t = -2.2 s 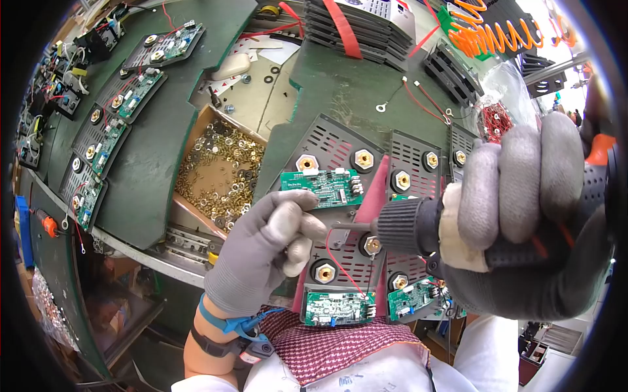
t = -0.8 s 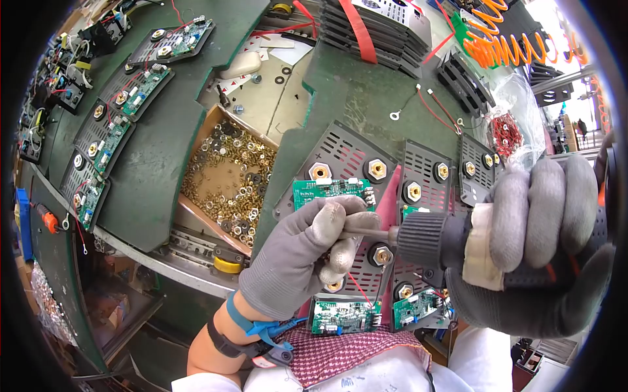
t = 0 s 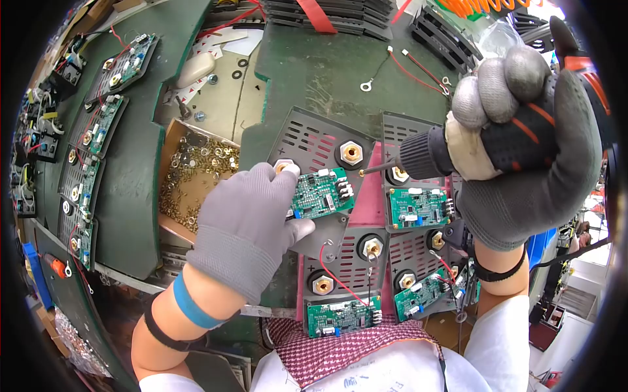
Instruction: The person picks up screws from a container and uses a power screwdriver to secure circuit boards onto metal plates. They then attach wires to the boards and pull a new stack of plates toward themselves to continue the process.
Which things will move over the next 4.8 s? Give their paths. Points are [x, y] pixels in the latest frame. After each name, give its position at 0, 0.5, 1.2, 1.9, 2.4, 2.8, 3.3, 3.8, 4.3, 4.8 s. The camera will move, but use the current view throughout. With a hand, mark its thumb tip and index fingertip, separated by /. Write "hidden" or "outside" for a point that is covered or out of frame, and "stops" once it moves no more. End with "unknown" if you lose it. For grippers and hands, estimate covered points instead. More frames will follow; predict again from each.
orange and black power screwdriver: [515, 135] [484, 144] [458, 168] [448, 160] [476, 136] [530, 226] [547, 312] [506, 346] [512, 307] [486, 250]
green circuit board: [316, 194] [307, 222] [305, 224] [302, 225] [309, 222] [288, 215] [288, 215] [288, 215] [288, 215] [301, 219]
small brass screw: [361, 172] [350, 191] [331, 205] [319, 214] hidden hidden hidden hidden hidden hidden
small brass screw: hidden hidden hidden hidden hidden hidden [330, 249] [328, 251] [310, 250] [315, 262]
left hand: [297, 226]/[293, 168] [282, 248]/[296, 194] [277, 247]/[296, 192] [275, 243]/[296, 191] [290, 242]/[301, 189] [336, 251]/[351, 207] [331, 267]/[338, 239] [328, 268]/[336, 240] [326, 253]/[330, 216] [270, 211]/[254, 228]
right hand: [578, 89]/[540, 92] [536, 92]/[486, 121] [524, 126]/[464, 115] [511, 127]/[444, 130] [490, 141]/[435, 142] unknown

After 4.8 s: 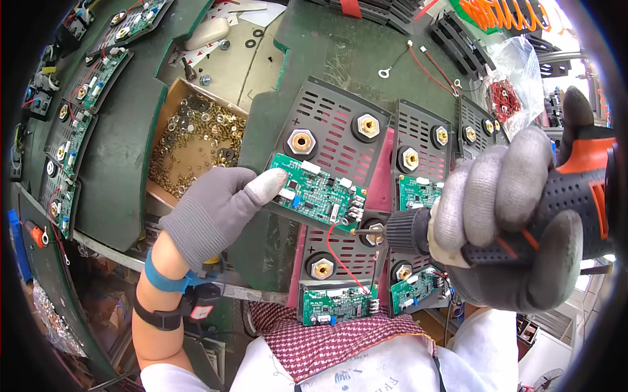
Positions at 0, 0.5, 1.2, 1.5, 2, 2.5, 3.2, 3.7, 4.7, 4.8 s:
orange and black power screwdriver: [530, 220] [516, 220] [494, 231] [477, 293] [552, 222] [545, 253] [554, 234] [556, 236] [407, 30] [413, 38]
green circuit board: [315, 192] [310, 189] [311, 195] [309, 202] [321, 189] [321, 189] [321, 189] [321, 189] [330, 185] [329, 184]
left hand: [282, 180]/[255, 201] [270, 206]/[275, 132] [260, 204]/[281, 158] [264, 204]/[284, 160] [276, 196]/[289, 154] [246, 179]/[271, 162] [231, 177]/[273, 193] [231, 172]/[273, 184] [305, 190]/[307, 204] [304, 191]/[308, 203]
right hand: [588, 230]/[555, 78] [575, 229]/[541, 99] [474, 297]/[549, 77] [452, 343]/[583, 123] unknown

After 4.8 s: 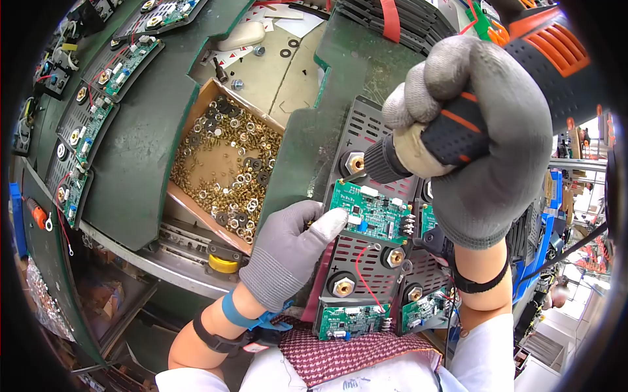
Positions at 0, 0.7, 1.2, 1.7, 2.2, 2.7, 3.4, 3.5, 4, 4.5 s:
orange and black power screwdriver: [486, 108] [471, 104] [480, 120] [445, 64] [436, 20] [335, 103] [315, 115] [394, 102] [422, 152] [446, 175]
green circuit board: [369, 212] [368, 209] [370, 214] [370, 212] [370, 213] [362, 210] [363, 208] [362, 208] [365, 205] [356, 195]
small brass screw: [341, 181] [335, 179] [333, 205] [302, 194] [278, 185] [258, 178] [266, 186] [300, 184] [303, 180] [311, 200]
left hand: [342, 215]/[340, 225] [343, 213]/[335, 225] [343, 217]/[334, 223] [344, 218]/[334, 224] [345, 220]/[331, 222] [344, 219]/[322, 220] [333, 226]/[321, 220] [337, 223]/[322, 224] [347, 239]/[329, 217] [340, 222]/[314, 169]
right hand: [496, 46]/[460, 80] [481, 39]/[455, 78] [490, 52]/[431, 83] [409, 79]/[380, 113] [380, 54]/[333, 38] [382, 139]/outside [373, 107]/outside [408, 58]/outside [504, 145]/[443, 53] [545, 159]/[489, 63]

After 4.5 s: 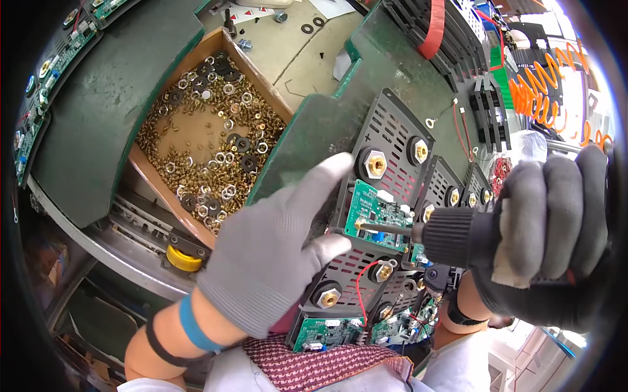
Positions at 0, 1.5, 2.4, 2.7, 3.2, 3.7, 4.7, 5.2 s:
orange and black power screwdriver: [530, 240] [435, 313] [561, 297] [579, 284] hidden hidden [565, 187] [577, 213]
slotted dark metal plate with two terminals: [395, 162] [410, 149] [407, 157] stops
left hand: [354, 242]/[332, 172] [352, 181]/[326, 188] [313, 155]/[323, 136] [420, 174]/[387, 197] [444, 229]/[432, 238] [420, 218]/[430, 204] [369, 209]/[356, 211] [359, 206]/[351, 202]

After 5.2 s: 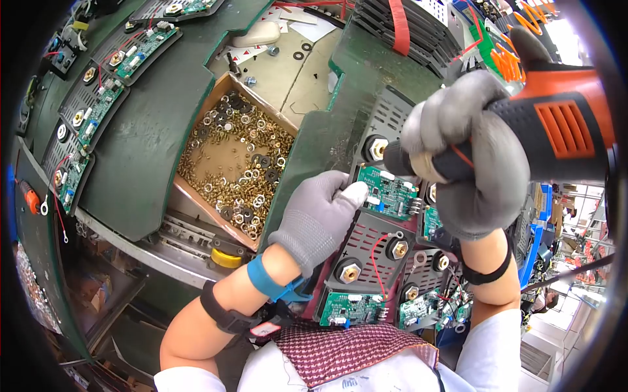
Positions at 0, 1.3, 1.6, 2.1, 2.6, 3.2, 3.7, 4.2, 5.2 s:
orange and black power screwdriver: [510, 137] outside outside outside [463, 364] [448, 373] [450, 381] outside outside
small brass screw: hidden [356, 354] [364, 357] [381, 363] [407, 343] [381, 335] hidden hidden hidden
left hand: [359, 192]/[355, 192] [358, 348]/[361, 353] [366, 347]/[366, 354] [368, 342]/[375, 342] [340, 315]/[326, 321] [340, 317]/[329, 316] [338, 319]/[325, 319] [292, 340]/[300, 321] [292, 338]/[311, 343]
right hand: [478, 116]/[466, 132] outside outside outside [467, 377]/[476, 346] [442, 390]/[493, 352] outside/[503, 350] outside/[480, 389] outside

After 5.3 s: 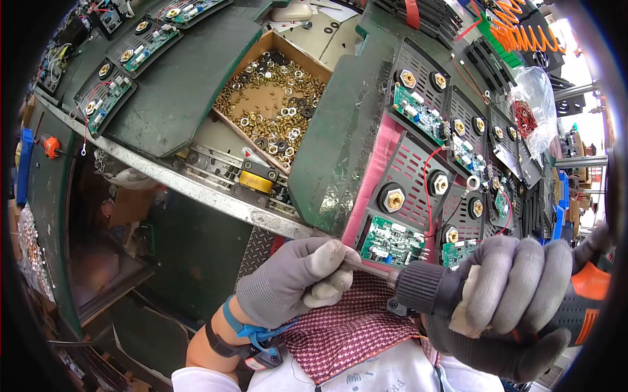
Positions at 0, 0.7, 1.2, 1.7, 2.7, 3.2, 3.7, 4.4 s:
orange and black power screwdriver: [515, 299] [504, 226] [493, 223] [551, 284] [554, 334] [554, 314] hidden [596, 272]
left hand: [329, 234]/[352, 265] [370, 251]/[359, 258] [364, 250]/[354, 253] [338, 267]/[327, 250] [353, 258]/[371, 277] [355, 249]/[371, 270] outside unknown
right hand: [558, 344]/[535, 313] [561, 212]/[531, 230] [540, 210]/[507, 223] [566, 278]/[541, 272] unknown

